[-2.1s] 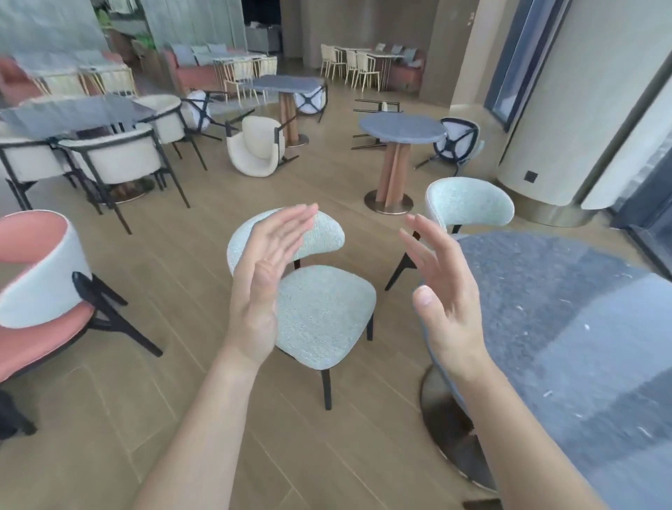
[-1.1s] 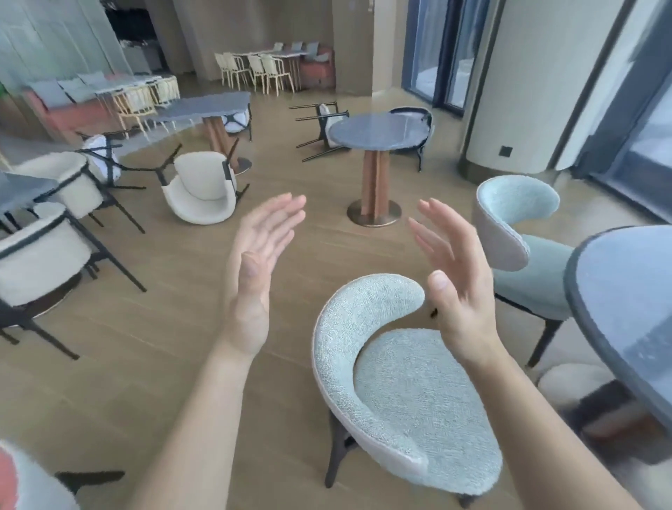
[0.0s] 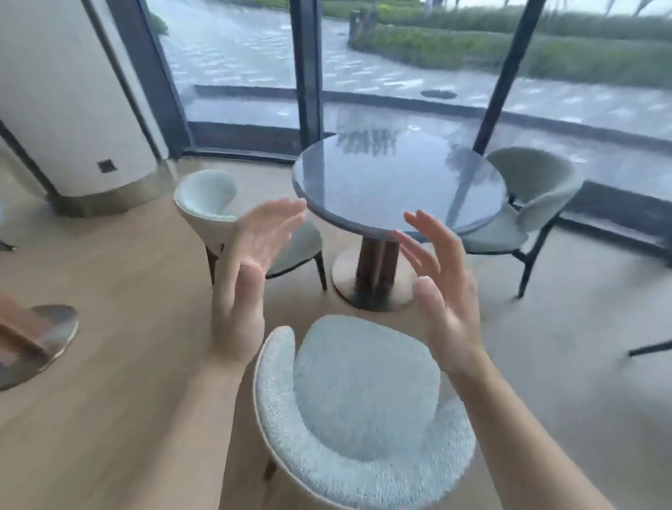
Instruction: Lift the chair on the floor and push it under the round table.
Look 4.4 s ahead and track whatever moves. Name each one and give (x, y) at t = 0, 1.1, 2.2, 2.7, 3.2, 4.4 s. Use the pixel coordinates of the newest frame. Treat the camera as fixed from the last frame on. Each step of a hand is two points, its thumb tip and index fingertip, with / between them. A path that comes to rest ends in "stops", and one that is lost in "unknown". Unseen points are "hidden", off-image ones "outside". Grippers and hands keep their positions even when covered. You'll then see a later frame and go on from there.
pale green fabric chair: (362, 410) (356, 414) (417, 351) (425, 321) (426, 321) (436, 303)
left hand: (261, 242)/(296, 192) (299, 475)/(334, 444) (422, 388)/(438, 361) (448, 342)/(453, 316) (458, 334)/(462, 308) (499, 305)/(491, 284)
right hand: (416, 263)/(412, 216) outside/(356, 489) (480, 416)/(463, 382) (497, 359)/(478, 333) (502, 343)/(483, 326) (529, 296)/(507, 285)

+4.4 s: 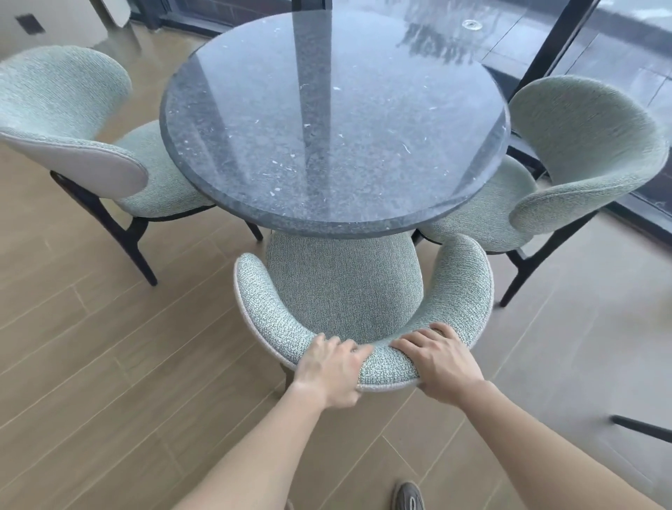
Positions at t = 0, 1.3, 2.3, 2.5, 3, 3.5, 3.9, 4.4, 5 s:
pale green fabric chair: (355, 303) (345, 351) (325, 354) (237, 293) stops
left hand: (358, 380)/(368, 337) (329, 476)/(348, 420) outside/(306, 433) (281, 448)/(295, 392) unknown
right hand: (416, 378)/(394, 346) (403, 497)/(383, 457) outside/(335, 458) outside/(324, 422) unknown

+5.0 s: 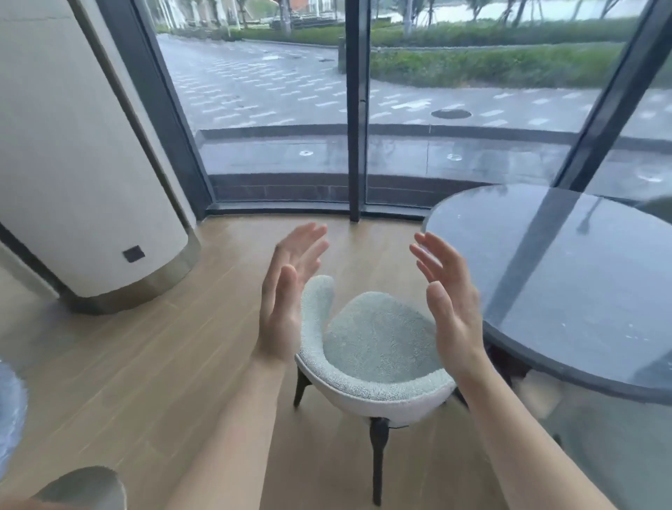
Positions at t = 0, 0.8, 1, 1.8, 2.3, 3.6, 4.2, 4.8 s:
pale green fabric chair: (373, 352) (373, 352) (373, 352) (343, 350) (331, 331) (389, 301) (352, 280) (360, 268)
left hand: (294, 248)/(314, 217) (309, 211)/(338, 208) (323, 308)/(356, 293) (271, 336)/(297, 336) (265, 296)/(287, 304) (342, 266)/(355, 274) (311, 244)/(321, 253) (320, 236)/(332, 245)
right hand: (428, 272)/(420, 234) (370, 237)/(405, 234) (338, 299)/(377, 306) (300, 381)/(310, 367) (273, 339)/(291, 325) (349, 306)/(362, 293) (306, 280)/(322, 271) (316, 263)/(330, 257)

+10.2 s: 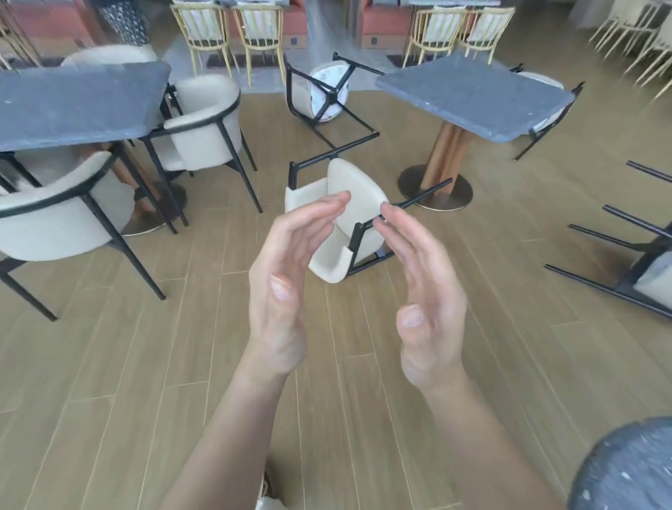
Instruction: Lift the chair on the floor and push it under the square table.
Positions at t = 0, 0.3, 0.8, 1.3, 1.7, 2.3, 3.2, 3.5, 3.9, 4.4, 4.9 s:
cream armchair with black frame: (344, 219) (344, 219) (344, 219) (344, 219) (344, 219) (342, 234) (323, 207) (337, 181) (358, 156) (372, 142) (384, 138)
left hand: (281, 250)/(334, 201) (161, 96)/(234, 98) (200, 67)/(244, 83) (236, 106)/(263, 116) (279, 193)/(293, 203) (303, 243)/(304, 249) (279, 216)/(282, 224) (293, 183)/(292, 190) (325, 154)/(323, 159) (350, 135)/(343, 143) (365, 130)/(352, 137)
right hand: (409, 283)/(393, 214) (258, 149)/(293, 133) (246, 104)/(274, 107) (257, 128)/(279, 136) (295, 207)/(305, 212) (322, 267)/(324, 275) (296, 241)/(299, 250) (310, 209)/(312, 215) (346, 174)/(345, 181) (372, 155)/(367, 160) (389, 146)/(386, 158)

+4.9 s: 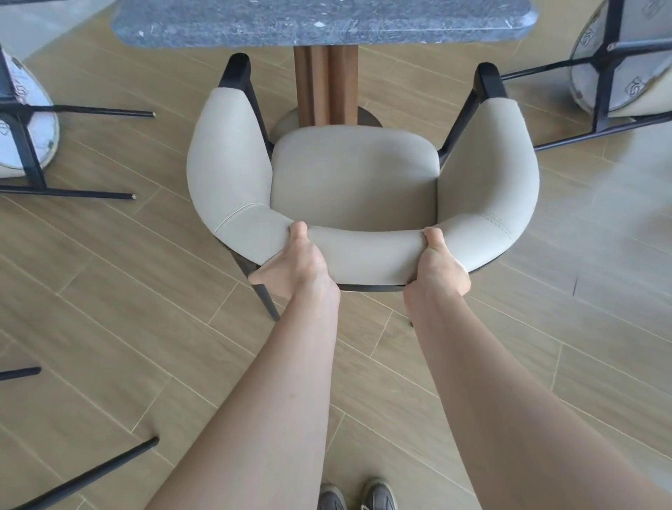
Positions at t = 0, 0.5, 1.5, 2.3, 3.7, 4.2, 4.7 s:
cream armchair with black frame: (359, 200) (359, 183) (368, 179) (368, 179) (368, 179) hidden hidden
left hand: (297, 219)/(274, 255) (299, 197)/(276, 233) unknown
right hand: (422, 223)/(427, 253) (418, 198)/(428, 232) unknown

